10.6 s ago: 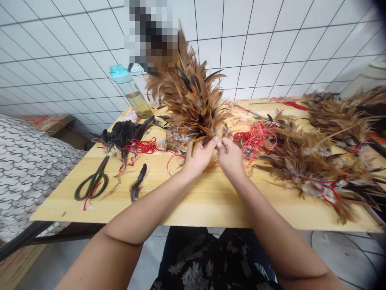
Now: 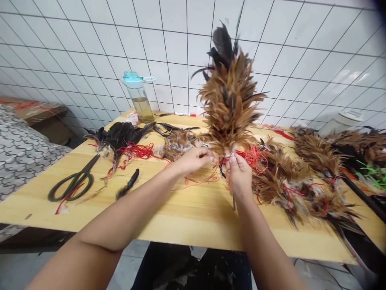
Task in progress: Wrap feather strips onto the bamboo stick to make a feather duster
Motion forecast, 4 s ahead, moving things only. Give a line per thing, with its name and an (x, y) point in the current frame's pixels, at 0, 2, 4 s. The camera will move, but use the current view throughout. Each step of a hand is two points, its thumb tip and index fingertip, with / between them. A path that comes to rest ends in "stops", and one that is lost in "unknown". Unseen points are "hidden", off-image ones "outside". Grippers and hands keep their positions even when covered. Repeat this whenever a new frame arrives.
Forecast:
left hand: (215, 159)/(215, 161) (221, 153)/(217, 156) (219, 156)/(215, 163)

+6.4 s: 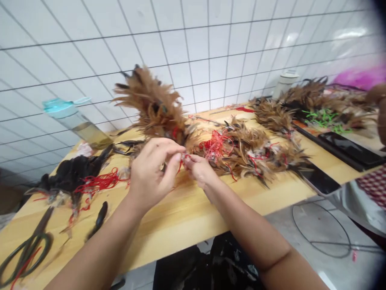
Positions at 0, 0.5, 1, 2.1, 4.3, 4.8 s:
brown feather duster on bamboo stick: (156, 109) (161, 117) (166, 124) (143, 123) (143, 112) (131, 129)
brown feather strip with red string: hidden (264, 170) (243, 158) (177, 154) (173, 146) (175, 148)
left hand: (181, 157)/(188, 152) (254, 172)/(253, 169) (242, 150)/(245, 153) (171, 158)/(176, 160) (176, 163)/(171, 171) (181, 164)/(178, 169)

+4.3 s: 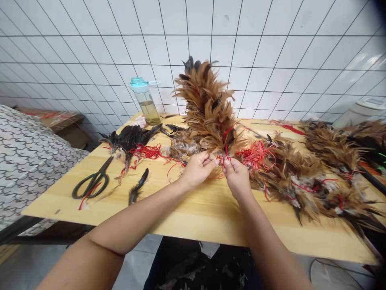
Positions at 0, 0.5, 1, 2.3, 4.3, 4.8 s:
brown feather duster on bamboo stick: (207, 106) (191, 118) (190, 112) (183, 118) (162, 96) (173, 96)
left hand: (219, 161)/(212, 166) (230, 163)/(221, 167) (219, 162)/(217, 165) (223, 158)/(222, 155) (215, 155)/(208, 160) (215, 163)/(210, 170)
right hand: (223, 160)/(222, 168) (227, 163)/(225, 166) (229, 165)/(225, 161) (221, 160)/(222, 160) (215, 163)/(211, 161) (218, 165)/(212, 170)

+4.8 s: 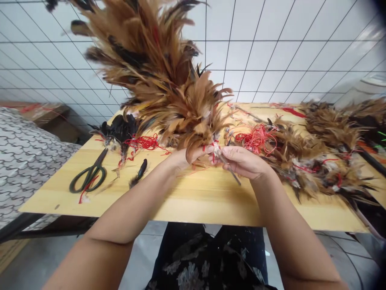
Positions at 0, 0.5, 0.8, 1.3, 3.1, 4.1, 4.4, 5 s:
brown feather duster on bamboo stick: (166, 72) (189, 83) (185, 84) (196, 74) (214, 87) (192, 89) (190, 78) (198, 79)
brown feather strip with red string: hidden hidden hidden hidden (246, 130) (221, 138) (222, 136) (222, 135)
left hand: (217, 148)/(212, 156) (220, 144)/(214, 151) (223, 142)/(220, 144) (215, 141)/(214, 146) (247, 123)/(253, 122) (216, 143)/(222, 144) (215, 142)/(222, 144) (214, 139)/(221, 131)
right hand: (221, 150)/(214, 157) (215, 144)/(213, 153) (219, 145)/(219, 155) unknown

